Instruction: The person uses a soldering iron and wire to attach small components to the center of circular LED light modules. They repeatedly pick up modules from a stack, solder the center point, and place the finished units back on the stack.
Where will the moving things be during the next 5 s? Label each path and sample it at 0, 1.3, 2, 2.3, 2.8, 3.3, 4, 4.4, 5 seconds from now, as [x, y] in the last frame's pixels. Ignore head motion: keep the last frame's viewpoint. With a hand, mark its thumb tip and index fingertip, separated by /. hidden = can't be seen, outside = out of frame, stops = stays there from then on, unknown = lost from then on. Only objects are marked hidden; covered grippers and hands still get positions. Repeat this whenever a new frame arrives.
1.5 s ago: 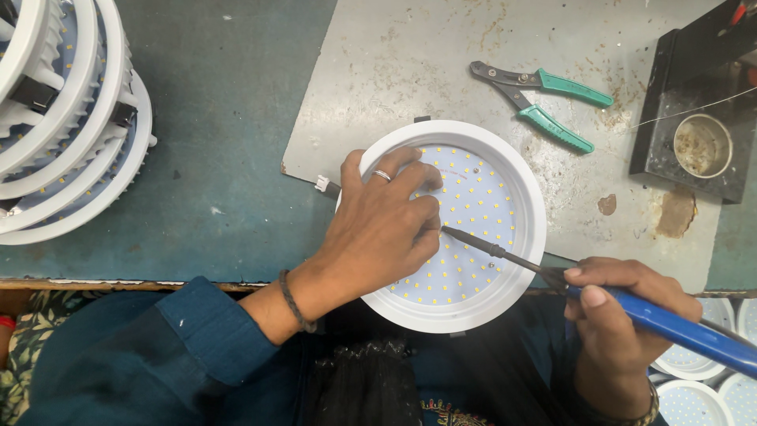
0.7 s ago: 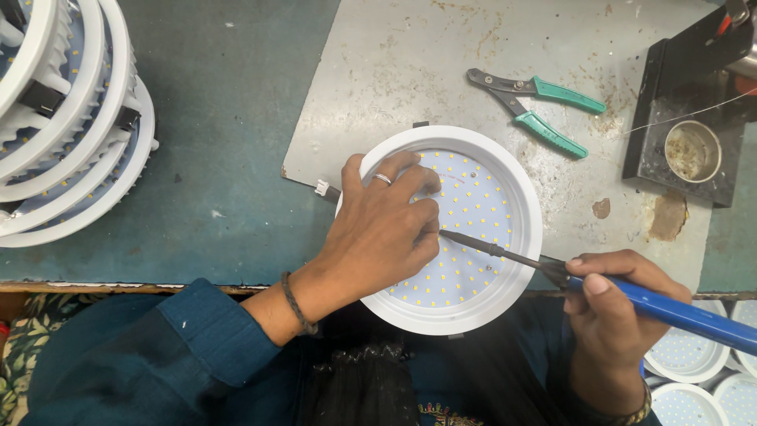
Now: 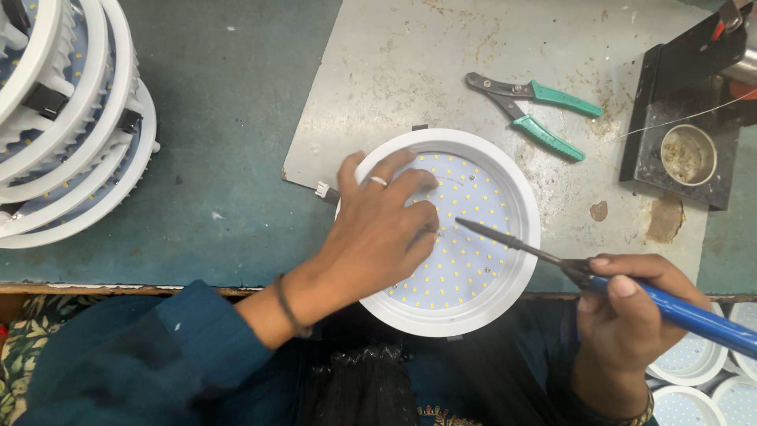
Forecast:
blue-handled soldering iron: [606, 285] [522, 230] [512, 236] [511, 236] [519, 233] [580, 257] [562, 286] [553, 280] [560, 270]
round white LED module: [435, 232] [426, 228] [420, 226] [419, 226] [423, 226] [416, 222] [409, 221] [408, 221] [402, 218]
left hand: [436, 234]/[433, 226] [398, 246]/[406, 232] [408, 247]/[407, 242] [406, 241]/[401, 244] [403, 243]/[400, 243] [401, 235]/[395, 239] [397, 234]/[391, 238] [395, 233]/[391, 237] [396, 231]/[390, 231]
right hand: [630, 278]/[609, 273] [494, 264]/[511, 248] [488, 270]/[504, 250] [488, 271]/[503, 248] [488, 271]/[512, 245] [578, 283]/[603, 253] [558, 277]/[548, 260] [538, 271]/[537, 256] [567, 265]/[562, 249]

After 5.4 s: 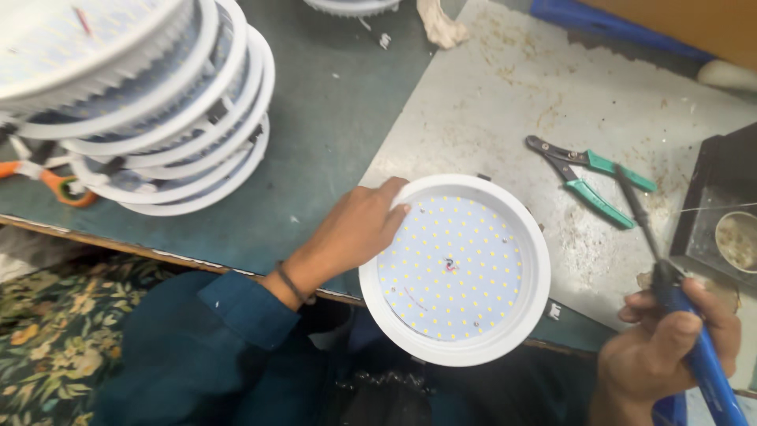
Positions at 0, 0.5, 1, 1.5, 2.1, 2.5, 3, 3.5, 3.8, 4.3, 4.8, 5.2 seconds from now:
blue-handled soldering iron: [674, 298] [696, 295] [653, 278] [651, 281] [653, 261] [664, 262] [668, 264] outside outside outside outside [753, 237]
round white LED module: [454, 270] [353, 100] outside outside outside stops
stack of round white LED modules: [352, 5] [352, 5] [352, 5] [352, 5] outside outside [429, 40] [516, 239] [515, 260] [527, 270] [518, 263] [502, 256]
left hand: [411, 207]/[408, 184] outside outside outside outside outside [391, 114]/[340, 102] [446, 305]/[408, 228] [388, 270]/[376, 248] [485, 268]/[493, 254] [499, 266]/[504, 251] [499, 155]/[497, 106]
right hand: [685, 332]/[682, 302] [705, 325]/[694, 295] [676, 292]/[668, 276] [658, 275]/[655, 267] [660, 283]/[660, 272] [671, 284]/[666, 268] [671, 290]/[673, 259] [619, 294]/outside [654, 270]/outside [630, 309]/outside [623, 293]/outside [612, 286]/outside

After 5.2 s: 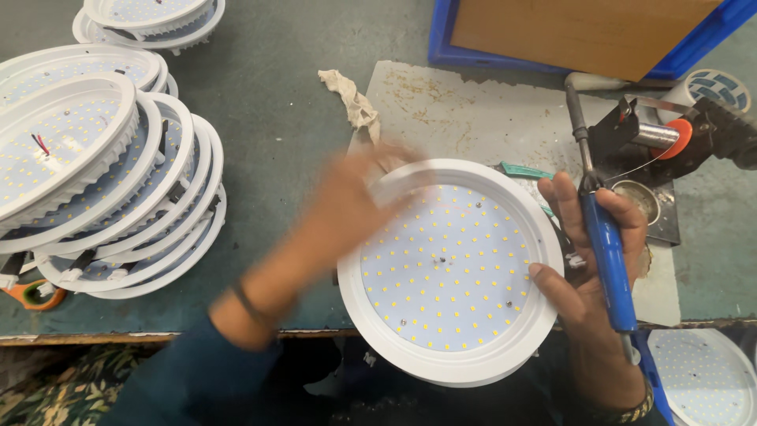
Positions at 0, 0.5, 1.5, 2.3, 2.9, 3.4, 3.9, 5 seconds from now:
blue-handled soldering iron: [595, 204] [601, 207] [601, 209] [606, 208] [613, 210] [608, 207] [609, 208] [755, 252]
stack of round white LED modules: [450, 271] [451, 271] [457, 270] [463, 268] [461, 268] [460, 268] [456, 265] [444, 251]
cream cloth rag: [355, 104] [375, 101] [422, 218] [343, 134] stops
left hand: [419, 187]/[408, 154] [385, 96]/[367, 105] [448, 226]/[429, 223] [438, 270]/[439, 261] [444, 273]/[439, 272] [451, 270]/[445, 267] [448, 266]/[439, 267] [437, 259]/[433, 253]
right hand: [531, 267]/[598, 198] [536, 268]/[602, 200] [537, 269]/[603, 202] [541, 270]/[608, 205] [541, 268]/[615, 209] [539, 270]/[609, 207] [540, 268]/[612, 209] [746, 231]/[736, 231]

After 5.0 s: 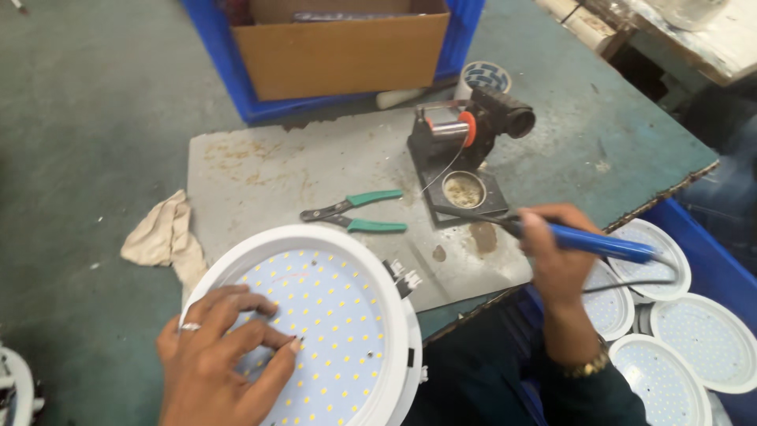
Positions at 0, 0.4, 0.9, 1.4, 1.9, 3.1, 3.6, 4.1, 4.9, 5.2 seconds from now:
blue-handled soldering iron: [544, 231] [506, 194] [522, 179] [444, 164] [486, 162] [452, 223] [516, 236] [576, 290] [608, 284] [592, 264]
stack of round white LED modules: [298, 337] [306, 329] [303, 330] [296, 331] [300, 332] [298, 334] [295, 338] [295, 342] [295, 349] [310, 359]
orange spool of solder wire: [451, 125] [451, 125] [451, 125] [455, 121] [458, 123] [458, 130] [463, 139] stops
right hand: [532, 217]/[528, 217] [489, 178]/[491, 179] [501, 168]/[500, 163] [460, 181]/[435, 178] [458, 199]/[470, 178] [443, 262]/[439, 227] [513, 257]/[517, 226] [581, 283]/[569, 281] [634, 281]/[613, 283] [596, 267]/[582, 270]

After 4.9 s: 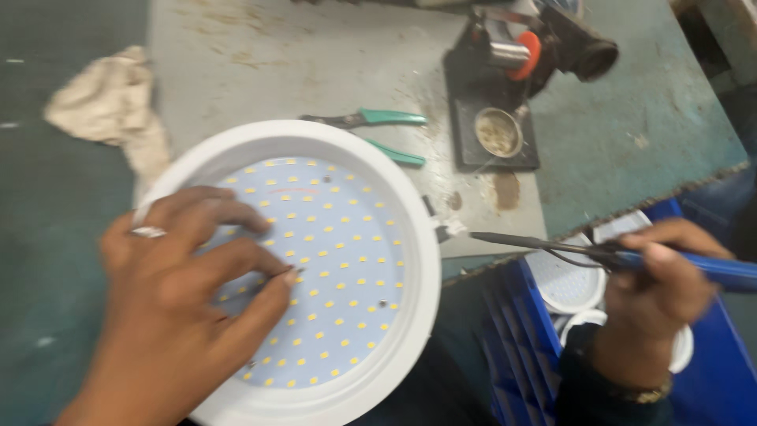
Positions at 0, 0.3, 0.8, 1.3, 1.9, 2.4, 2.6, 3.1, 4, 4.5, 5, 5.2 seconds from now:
blue-handled soldering iron: [627, 256] [620, 232] [502, 252] [492, 246] [502, 235] [499, 238] [521, 232] [494, 239] [495, 238] [498, 237] [516, 240] [524, 225]
stack of round white LED modules: [284, 275] [304, 289] [300, 285] stops
right hand: [658, 256]/[632, 255] [624, 236]/[606, 236] [496, 238]/[525, 251] [510, 230]/[512, 257] [537, 231]/[515, 224] [531, 228]/[513, 228] [539, 233]/[528, 233] [524, 230]/[506, 225] [529, 231]/[517, 215] [530, 226]/[513, 222] [539, 223]/[541, 229] [566, 211]/[559, 200]

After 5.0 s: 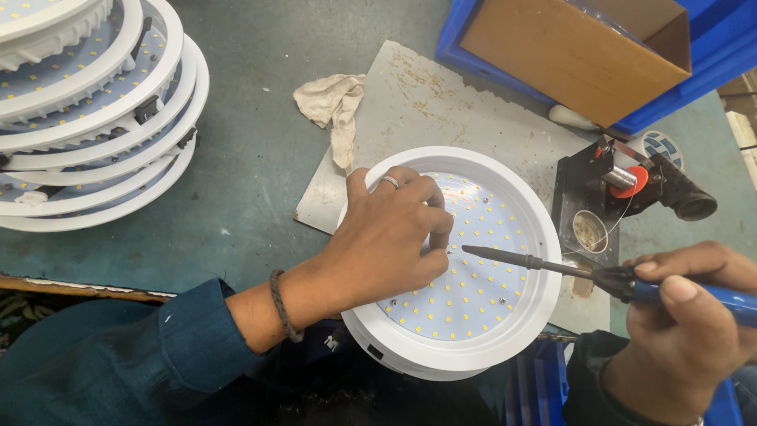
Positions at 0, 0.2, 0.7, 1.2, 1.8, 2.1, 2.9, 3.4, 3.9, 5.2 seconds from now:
blue-handled soldering iron: [639, 286] [644, 280] [573, 191] [655, 252] [579, 288] [584, 247] [567, 297] [562, 298] [563, 304] [625, 292]
stack of round white LED modules: [448, 260] [450, 261] [455, 262] [477, 262] [472, 268] [465, 266] [462, 274] [456, 271] stops
left hand: [436, 256]/[431, 257] [436, 255]/[431, 256] [441, 247]/[438, 242] [450, 365]/[404, 345] [448, 280]/[450, 247] [437, 290]/[445, 269] [449, 283]/[449, 276] [449, 273]/[436, 272] [443, 280]/[433, 275] [435, 276]/[428, 272]
right hand: [663, 279]/[666, 283] [687, 278]/[681, 269] [582, 238]/[579, 200] [654, 308]/[649, 254] [565, 343]/[579, 313] [576, 301]/[583, 267] [551, 350]/[564, 317] [546, 353]/[559, 320] [547, 362]/[562, 328] [645, 335]/[644, 295]

